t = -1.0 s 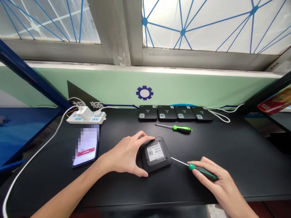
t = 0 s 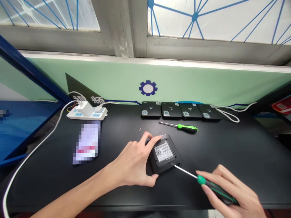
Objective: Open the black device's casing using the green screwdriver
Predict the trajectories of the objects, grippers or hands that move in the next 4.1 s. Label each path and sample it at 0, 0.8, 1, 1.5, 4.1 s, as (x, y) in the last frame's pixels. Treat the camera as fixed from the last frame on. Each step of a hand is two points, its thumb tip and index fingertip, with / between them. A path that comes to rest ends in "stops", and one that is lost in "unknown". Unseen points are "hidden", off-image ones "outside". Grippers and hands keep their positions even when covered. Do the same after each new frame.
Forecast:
dark green and black screwdriver: (203, 181) (203, 127) (197, 169) (197, 184) hidden
black casing cover with label and metal plate: (164, 153) (163, 150) (160, 151) (161, 152) (168, 148)
left hand: (153, 175)/(160, 138) (156, 172)/(158, 136) (159, 181)/(156, 132) (156, 177)/(162, 136) (158, 159)/(165, 143)
right hand: (205, 183)/(199, 173) (204, 134)/(203, 132) (198, 172)/(198, 172) (199, 186)/(200, 189) unknown

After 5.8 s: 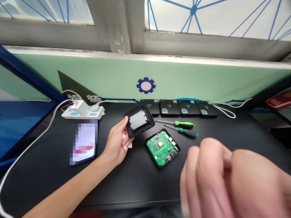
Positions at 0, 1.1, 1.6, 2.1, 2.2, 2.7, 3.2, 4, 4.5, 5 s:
black casing cover with label and metal plate: (139, 120) (147, 125) (144, 126) (105, 144) (113, 141) (124, 133) (125, 135) (131, 138) (136, 148) (159, 158)
black device body with green circuit board: (162, 148) (162, 148) (162, 148) (162, 148) (162, 148) (162, 149) (159, 137) (160, 136) (159, 131) (161, 128)
crumpled white tissue: (127, 145) (132, 146) hidden hidden hidden (106, 158) (108, 161) (111, 162) (111, 169) hidden
left hand: (131, 116)/(130, 127) (139, 119)/(136, 129) (134, 119)/(127, 133) (94, 139)/(89, 154) (102, 135)/(95, 149) (116, 127)/(108, 137) (116, 129)/(110, 138) (122, 130)/(116, 140) (130, 136)/(124, 142) (149, 147)/(150, 147)

